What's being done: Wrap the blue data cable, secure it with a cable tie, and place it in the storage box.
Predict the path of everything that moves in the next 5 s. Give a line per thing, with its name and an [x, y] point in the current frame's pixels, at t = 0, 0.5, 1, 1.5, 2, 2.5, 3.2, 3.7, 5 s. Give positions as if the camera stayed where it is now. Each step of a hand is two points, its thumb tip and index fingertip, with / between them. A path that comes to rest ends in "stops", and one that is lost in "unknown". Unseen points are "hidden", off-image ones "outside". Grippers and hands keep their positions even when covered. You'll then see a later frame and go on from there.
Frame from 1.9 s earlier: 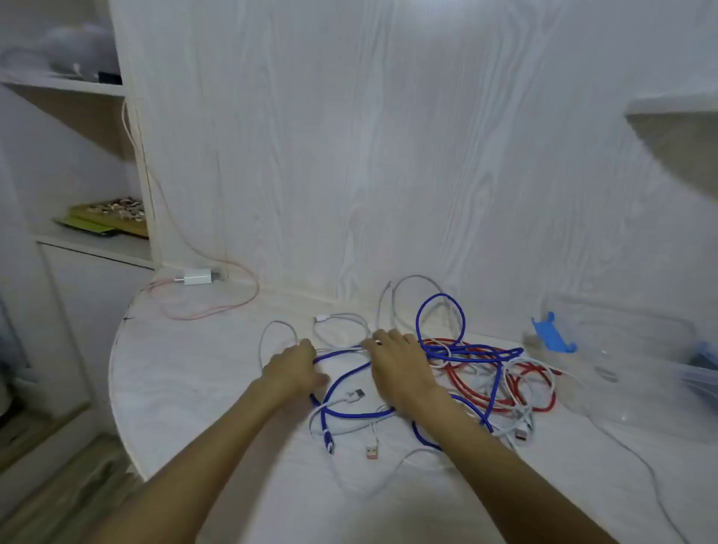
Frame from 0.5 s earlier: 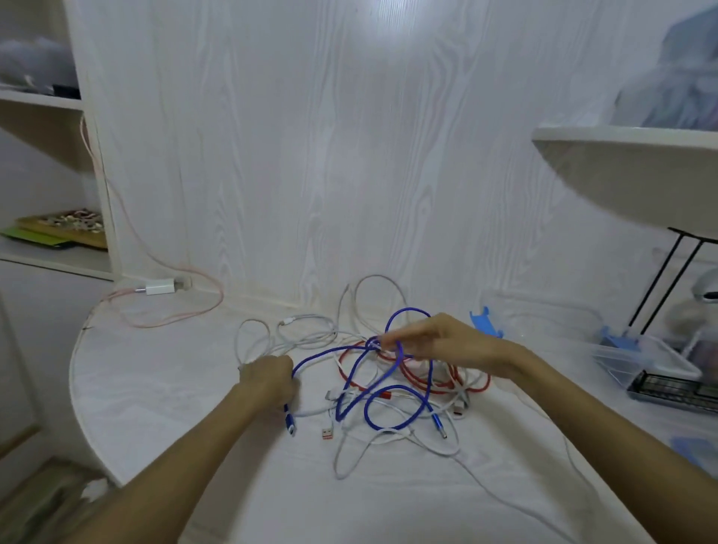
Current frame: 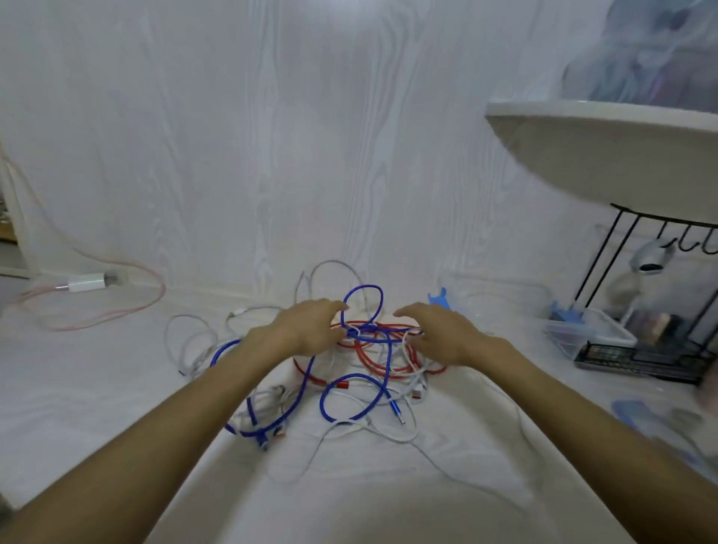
blue data cable: [353, 359] [351, 329] [360, 277] [389, 334] [384, 378] [366, 378] [354, 385] [368, 379] [352, 358]
left hand: [347, 328]/[346, 306] [351, 254]/[356, 262] [358, 159]/[374, 164] [307, 377]/[317, 358] [313, 315]/[322, 315] [306, 327]/[289, 374] [322, 366]/[294, 372] [346, 383]/[329, 399] [393, 401]/[379, 407]
right hand: [409, 334]/[395, 315] [403, 291]/[405, 270] [428, 199]/[412, 214] [511, 216]/[506, 210] [438, 304]/[414, 274] [396, 342]/[397, 371] [332, 326]/[331, 323] [381, 359]/[382, 361] [399, 387]/[401, 371]

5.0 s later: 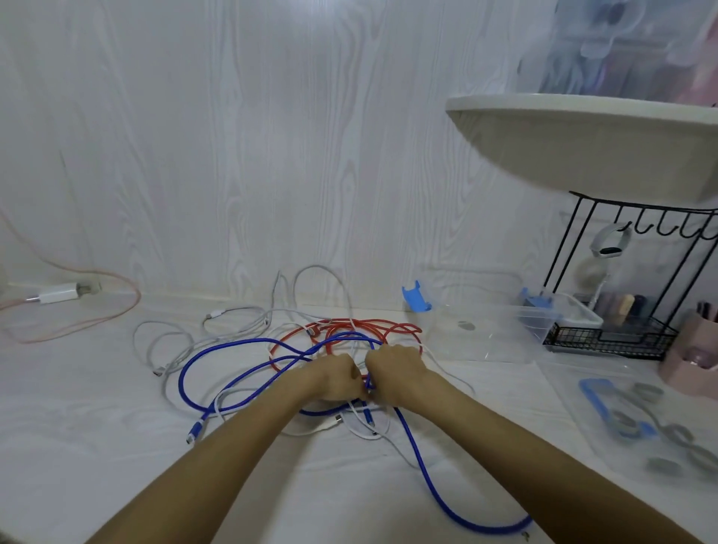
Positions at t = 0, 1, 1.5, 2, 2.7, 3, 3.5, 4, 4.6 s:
blue data cable: [325, 353] [289, 359] [380, 342] [405, 369] [347, 333] [325, 322] [325, 320] [315, 320] [321, 321]
left hand: [367, 392]/[355, 399] [276, 341]/[275, 347] [328, 260]/[327, 274] [384, 272]/[414, 256] [326, 246]/[342, 246] [332, 260]/[348, 261] [340, 267]/[366, 281] [336, 227]/[352, 214] [340, 283]/[350, 292]
right hand: [372, 378]/[374, 363] [311, 358]/[316, 356] [426, 255]/[425, 271] [412, 275]/[407, 285] [338, 317]/[334, 320] [321, 256]/[329, 269] [350, 250]/[357, 273] [337, 257]/[329, 264] [338, 280]/[345, 300]

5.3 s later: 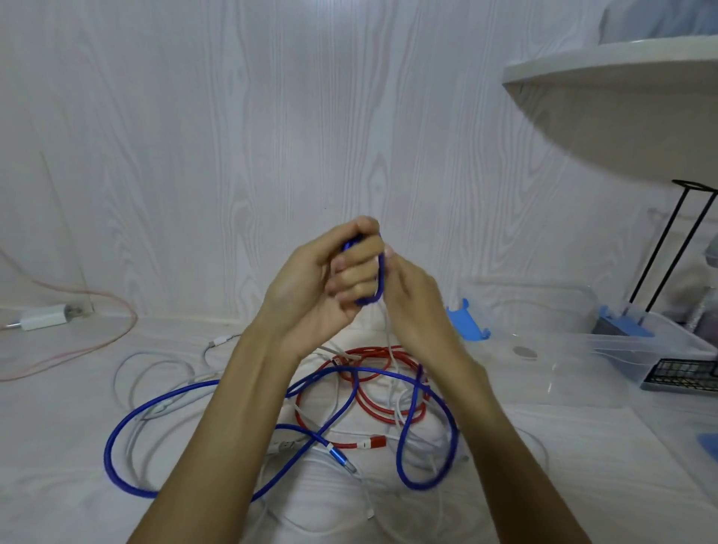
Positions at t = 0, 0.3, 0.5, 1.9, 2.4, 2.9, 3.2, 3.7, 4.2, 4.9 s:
blue data cable: [353, 368] [333, 367] [327, 379] [361, 462] [378, 521] [366, 477] [327, 386] [336, 419] [392, 354] [377, 365]
left hand: [367, 225]/[375, 231] [320, 225]/[338, 205] [327, 235]/[338, 217] [306, 214]/[301, 257] [308, 228]/[291, 282] [382, 288]/[344, 343] unknown
right hand: [374, 253]/[375, 285] [332, 324]/[315, 310] [344, 322]/[326, 334] [487, 294]/[464, 309] [474, 198]/[409, 244] [380, 327]/[363, 278] [455, 282]/[463, 312] [326, 370]/[328, 413] [442, 269]/[406, 289] [325, 430]/[435, 504]

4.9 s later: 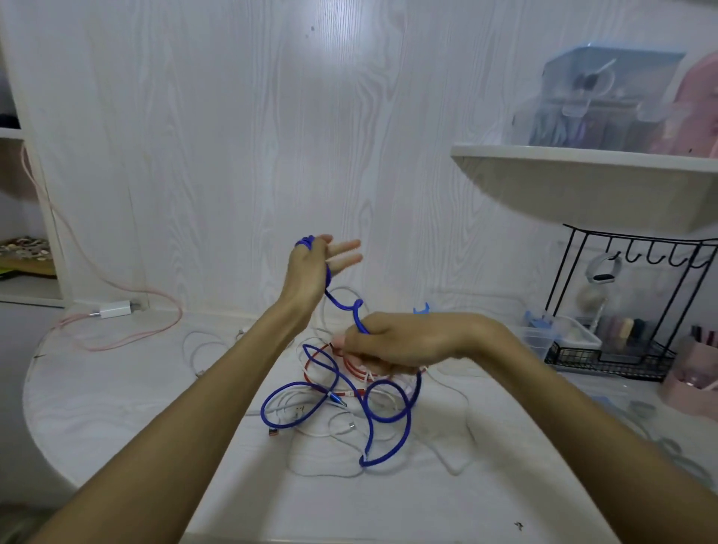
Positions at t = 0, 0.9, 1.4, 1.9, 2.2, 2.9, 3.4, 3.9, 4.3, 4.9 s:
blue data cable: [353, 320] [365, 318] [358, 309] [341, 333] [370, 332] [349, 272] [362, 340] [355, 319] [377, 316] [372, 260]
left hand: [319, 241]/[332, 234] [373, 316]/[391, 330] [372, 293]/[378, 300] [323, 296]/[326, 322] [366, 267]/[349, 292] [358, 217]/[365, 214] [344, 246]/[356, 242] [351, 269]/[332, 292] [362, 270]/[322, 285] [239, 204]/[240, 240]
right hand: [330, 334]/[369, 359] [414, 272]/[404, 276] [357, 313]/[365, 312] [464, 332]/[470, 344] [366, 241]/[352, 279] [353, 282]/[347, 301] [344, 300]/[332, 308] [363, 273]/[358, 281] [389, 255]/[404, 275] [430, 313]/[461, 315]

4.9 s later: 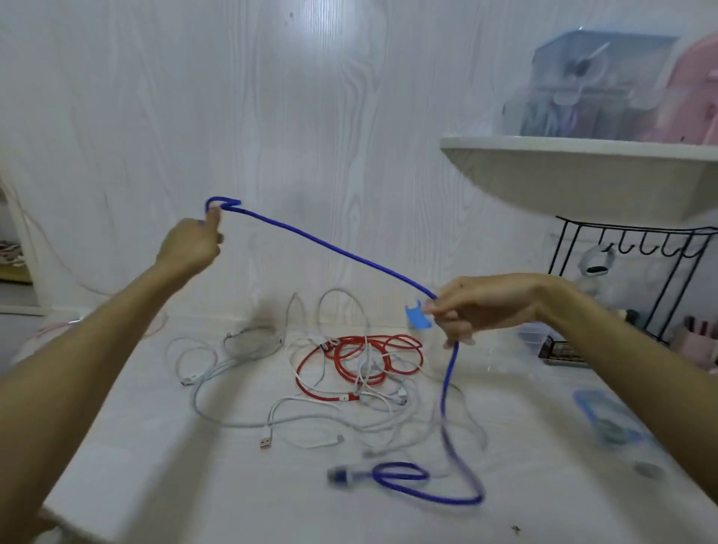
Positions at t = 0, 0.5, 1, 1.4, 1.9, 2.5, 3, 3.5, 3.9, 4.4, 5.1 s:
blue data cable: [359, 260] [404, 148] [403, 326] [359, 280] [369, 308] [319, 276] [317, 273] [316, 257] [341, 287] [403, 348] [437, 314]
thin white cable: [443, 421] [538, 442] [515, 421] [515, 421] [515, 421] [515, 421] hidden hidden hidden [410, 457] [519, 525]
left hand: [217, 204]/[221, 242] [271, 201]/[271, 242] [340, 258]/[316, 282] [342, 270]/[311, 291] [365, 324]/[341, 331] [287, 239]/[257, 247] [309, 236]/[279, 246] [292, 242]/[265, 238] [304, 199]/[304, 213] [367, 260]/[368, 322] [439, 288]/[410, 334]
right hand: [420, 316]/[452, 317] [499, 185]/[486, 203] [319, 236]/[360, 225] [348, 243]/[355, 243] [387, 279]/[391, 275] [377, 290]/[348, 276] [324, 278]/[312, 278] [339, 288]/[336, 319] [345, 329]/[318, 334] [366, 298]/[383, 327] [489, 225]/[549, 257]

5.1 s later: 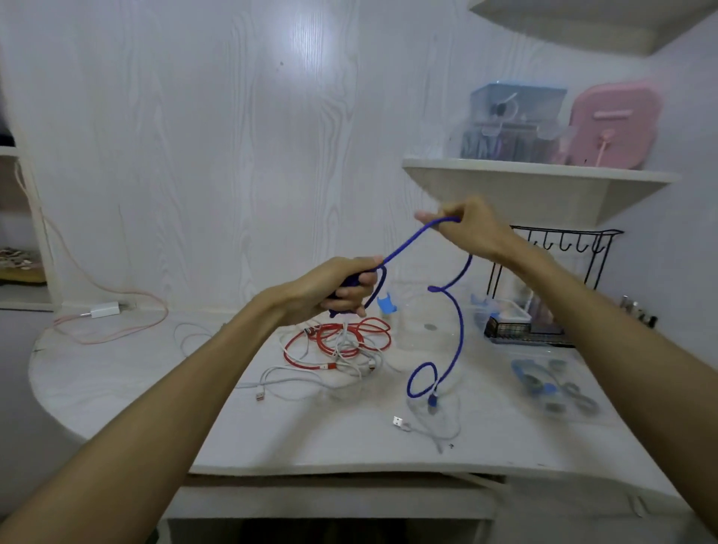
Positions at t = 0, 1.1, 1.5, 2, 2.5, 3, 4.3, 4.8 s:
blue data cable: [381, 275] outside outside [276, 524] [311, 536] [291, 503] [314, 531] [298, 461]
thin white cable: [438, 415] [460, 484] [471, 522] outside outside outside stops
left hand: [381, 256]/[360, 282] [379, 523]/outside outside/[396, 524] [294, 461]/[305, 431] [338, 477]/[341, 505] [300, 450]/[316, 476] [318, 465]/outside [311, 407]/[316, 399]
right hand: [417, 218]/[454, 238] [333, 398]/[352, 437] [318, 541]/[301, 507] outside [317, 543]/outside outside/[342, 485] [372, 431]/[416, 455] [295, 506]/outside

